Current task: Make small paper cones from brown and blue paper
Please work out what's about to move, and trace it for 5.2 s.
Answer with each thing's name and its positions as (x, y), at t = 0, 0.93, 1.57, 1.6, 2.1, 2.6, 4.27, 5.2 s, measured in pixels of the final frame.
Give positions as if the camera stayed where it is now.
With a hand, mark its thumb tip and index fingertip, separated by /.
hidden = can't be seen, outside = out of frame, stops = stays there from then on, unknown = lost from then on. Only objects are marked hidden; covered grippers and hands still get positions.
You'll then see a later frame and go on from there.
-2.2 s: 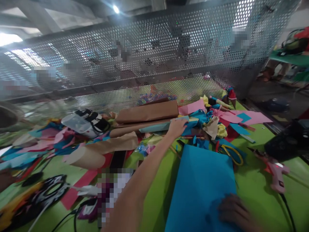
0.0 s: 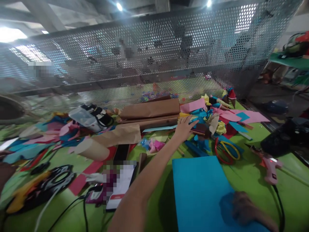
blue paper sheet: (203, 195) hidden outside outside outside (184, 203) outside (186, 200)
left hand: (193, 131)/(198, 121) (198, 137)/(202, 134) outside/(188, 199) outside/(186, 211) outside outside/(163, 221) outside (165, 204)/(161, 178)

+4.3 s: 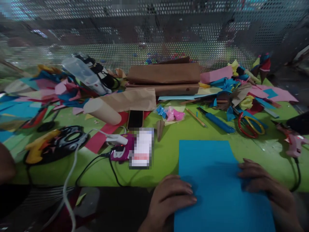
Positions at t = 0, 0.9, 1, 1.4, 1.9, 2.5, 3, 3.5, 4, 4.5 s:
blue paper sheet: (215, 187) (210, 163) (210, 163) (211, 164) (211, 164) (208, 163) (206, 164) (205, 163) (205, 163) (209, 164)
left hand: (185, 206)/(197, 199) (188, 165)/(184, 144) (188, 165)/(187, 146) (189, 164)/(187, 149) (191, 165)/(188, 148) (188, 164)/(187, 148) (187, 164)/(186, 148) (187, 164)/(185, 149) (186, 165)/(184, 151) (190, 165)/(187, 149)
right hand: (257, 195)/(246, 190) (233, 170)/(229, 157) (232, 170)/(227, 160) (231, 170)/(226, 158) (232, 172)/(228, 161) (232, 167)/(227, 158) (234, 168)/(228, 158) (233, 173)/(226, 153) stops

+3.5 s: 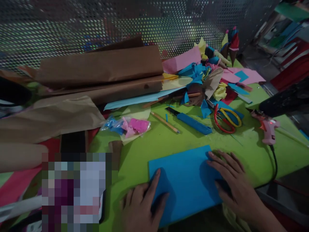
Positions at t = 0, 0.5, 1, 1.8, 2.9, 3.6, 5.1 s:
blue paper sheet: (185, 183) (185, 183) (189, 183) (189, 182) (192, 177) (188, 179) (181, 170)
left hand: (162, 191)/(158, 171) (162, 192)/(158, 172) (166, 193)/(160, 171) (167, 196)/(180, 179) (180, 211)/(190, 188) (182, 212)/(189, 186) (138, 220)/(153, 197)
right hand: (217, 183)/(207, 162) (217, 182)/(207, 159) (218, 181)/(208, 161) (216, 179)/(206, 160) outside/(178, 222) (227, 205)/(222, 201) (212, 204)/(199, 188)

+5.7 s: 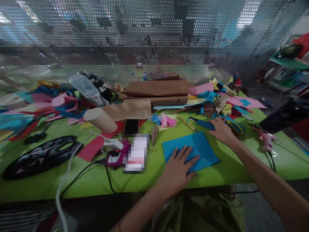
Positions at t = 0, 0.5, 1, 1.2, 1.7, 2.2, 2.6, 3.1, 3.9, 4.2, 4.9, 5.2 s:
blue utility knife: (205, 124) (246, 162) (248, 172) (249, 172) (248, 172) (248, 173) (246, 175) (240, 176) (236, 179) (233, 179) (224, 181) (223, 180)
left hand: (198, 174)/(200, 157) (205, 162)/(207, 148) (206, 165)/(207, 149) unknown
right hand: (210, 129)/(208, 122) (254, 171)/(245, 155) (257, 184)/(244, 167) (256, 183)/(244, 166) (255, 181)/(242, 167) (254, 184)/(241, 168) (252, 188)/(239, 169) (247, 189)/(234, 169) (245, 191)/(232, 172) (243, 189)/(229, 173) (233, 193)/(220, 175) (233, 191)/(221, 176)

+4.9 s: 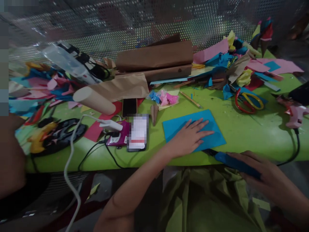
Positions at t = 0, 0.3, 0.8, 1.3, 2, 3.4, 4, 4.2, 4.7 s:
blue paper sheet: (194, 131) (193, 131) (194, 132) (195, 132) (195, 133) (200, 125) (179, 96) (182, 100) (191, 106)
blue utility knife: (233, 162) (233, 162) (226, 164) (209, 168) (195, 174) (241, 113) stops
left hand: (204, 141)/(214, 132) (202, 145)/(209, 133) (202, 145)/(210, 133) (202, 144)/(210, 133) (202, 145)/(209, 133) (190, 112)/(186, 115) (164, 96)/(166, 97) (168, 97)/(169, 99) (180, 107)/(173, 97)
right hand: (241, 172)/(227, 154) (241, 170)/(229, 155) (232, 172)/(219, 156) (217, 177)/(203, 161) (206, 182)/(190, 166) (221, 113)/(225, 112) (232, 78)/(233, 80) (233, 84)/(241, 72) (210, 127)/(201, 110)

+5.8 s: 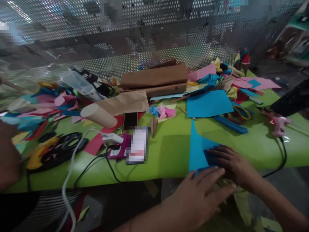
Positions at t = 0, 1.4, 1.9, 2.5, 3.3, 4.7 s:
blue paper sheet: (202, 152) (192, 145) (192, 145) (192, 144) (193, 144) (189, 145)
left hand: (221, 214)/(235, 189) (187, 148)/(186, 153) (186, 147)/(185, 152) (186, 148)/(185, 151) (186, 148)/(187, 137) (201, 163)/(209, 148)
right hand: (217, 168)/(206, 161) (220, 151)/(222, 151) (219, 149)/(222, 152) stops

